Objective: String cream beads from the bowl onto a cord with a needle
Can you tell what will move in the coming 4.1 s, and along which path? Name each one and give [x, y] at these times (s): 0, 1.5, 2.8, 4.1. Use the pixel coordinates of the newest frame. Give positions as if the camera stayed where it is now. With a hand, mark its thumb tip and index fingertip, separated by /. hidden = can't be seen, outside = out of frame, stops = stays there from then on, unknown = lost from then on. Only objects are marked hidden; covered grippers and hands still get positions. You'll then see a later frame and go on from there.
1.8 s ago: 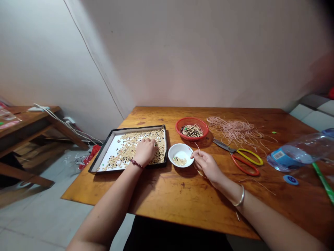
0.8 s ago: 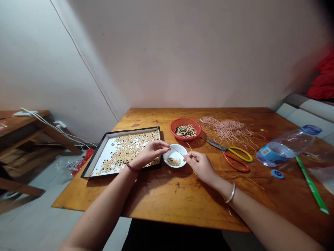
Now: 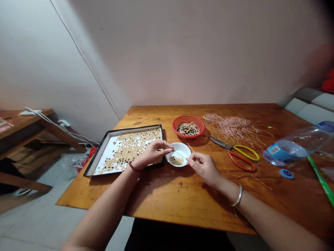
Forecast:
needle with beaded pink cord: [185, 158] [194, 161] [185, 154] [183, 158]
left hand: [173, 151]/[173, 150] [149, 145]/[148, 147] [170, 148]/[168, 148] [172, 155]/[169, 151]
right hand: [186, 159]/[190, 166] [190, 153]/[189, 158] [188, 153]/[187, 160] [186, 157]/[189, 165]

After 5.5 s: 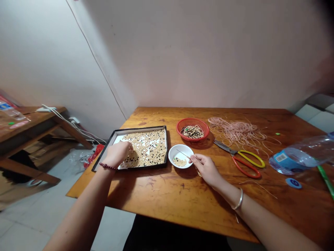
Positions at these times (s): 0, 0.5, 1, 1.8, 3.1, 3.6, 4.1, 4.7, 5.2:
needle with beaded pink cord: [188, 158] [188, 157] [188, 157] [184, 165] [184, 169] [184, 169] [181, 171] [186, 161] [187, 159]
right hand: [190, 156]/[189, 164] [190, 156]/[189, 163] [190, 156]/[189, 163] [187, 163]/[188, 172] [185, 168]/[189, 177] [185, 169]/[188, 176] [183, 169]/[184, 177] [188, 159]/[186, 167] [189, 157]/[186, 165]

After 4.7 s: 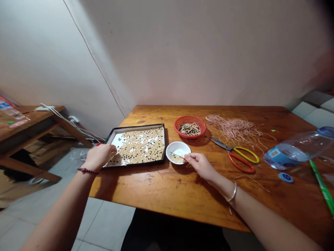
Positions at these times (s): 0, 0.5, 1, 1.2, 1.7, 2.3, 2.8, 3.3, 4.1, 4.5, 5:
needle with beaded pink cord: [182, 158] [183, 155] [183, 156] [183, 156] [183, 157] [181, 160] [178, 168] [178, 170] [178, 169] [178, 169] [174, 174]
left hand: [115, 152]/[116, 154] [116, 153]/[116, 155] [111, 154]/[111, 156] [112, 153]/[113, 155] [114, 154]/[115, 155] [153, 164]/[153, 164] [160, 171]/[159, 168] [162, 172]/[160, 169] [162, 172]/[162, 169] [163, 173]/[163, 170] [163, 176]/[164, 169]
right hand: [184, 156]/[182, 164] [185, 153]/[183, 162] [185, 154]/[183, 163] [185, 154]/[183, 162] [185, 154]/[183, 162] [183, 158]/[183, 165] [179, 166]/[181, 174] [179, 167]/[182, 175] [180, 167]/[182, 175] [180, 168]/[183, 176] [177, 171]/[181, 179]

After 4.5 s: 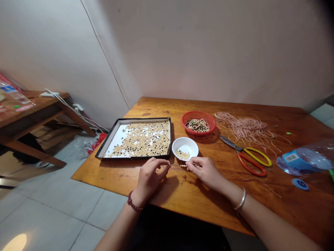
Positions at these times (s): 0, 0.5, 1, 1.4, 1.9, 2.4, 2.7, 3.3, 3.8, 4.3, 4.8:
needle with beaded pink cord: [184, 165] [180, 169] [187, 156] [187, 156] [187, 156] [186, 157] [181, 166] [182, 165] stops
left hand: [168, 167]/[169, 165] [168, 171]/[170, 164] [123, 139]/[122, 141] [126, 139]/[124, 142] [126, 139]/[124, 142] [140, 145]/[140, 146] [169, 170]/[171, 168] [168, 167]/[170, 165] [169, 167]/[169, 165] [169, 166]/[167, 162] [170, 167]/[170, 165]
right hand: [186, 164]/[189, 172] [183, 167]/[186, 175] [190, 153]/[188, 163] [189, 154]/[188, 164] [189, 154]/[188, 164] [188, 156]/[186, 166] [184, 163]/[186, 172] [185, 162]/[186, 171] [185, 161]/[186, 170] [186, 162]/[189, 171] [186, 162]/[192, 170]

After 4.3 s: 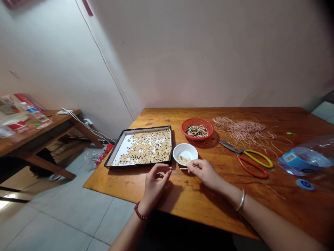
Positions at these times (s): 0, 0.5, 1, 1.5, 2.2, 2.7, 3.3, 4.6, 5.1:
needle with beaded pink cord: [184, 168] [184, 169] [185, 167] [185, 168] [185, 168] [181, 171] [184, 161] [188, 159] [188, 159]
left hand: [171, 171]/[168, 168] [171, 172]/[172, 170] [171, 171]/[172, 170] [171, 172]/[171, 169] [172, 172]/[173, 170] [174, 174]/[176, 172] [152, 156]/[152, 156] [132, 156]/[133, 157] [134, 157]/[133, 159]
right hand: [186, 166]/[190, 175] [186, 166]/[193, 174] [187, 165]/[190, 173] [187, 165]/[190, 174] [187, 165]/[191, 174] [184, 168]/[187, 177] [187, 160]/[186, 168] [191, 156]/[192, 166] [191, 156]/[191, 166]

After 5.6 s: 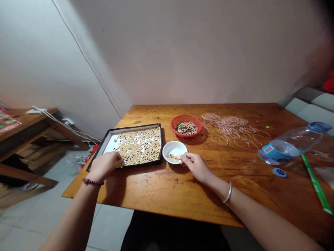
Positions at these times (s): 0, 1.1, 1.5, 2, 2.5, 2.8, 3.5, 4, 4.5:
needle with beaded pink cord: [177, 158] [175, 168] [175, 167] [175, 166] [175, 166] [176, 167] [173, 169] [187, 162] [191, 158]
left hand: [123, 161]/[120, 164] [163, 171]/[159, 168] [165, 172]/[161, 168] [164, 172]/[160, 168] [164, 170]/[159, 167] [164, 171]/[160, 168] [168, 169]/[167, 171] [179, 154]/[184, 154] [178, 152]/[182, 151]
right hand: [180, 155]/[181, 165] [177, 163]/[185, 171] [178, 162]/[185, 170] [178, 162]/[184, 170] [178, 163]/[185, 171] [177, 163]/[185, 171] [175, 164]/[178, 173] [184, 150]/[184, 158] [188, 146]/[185, 150]

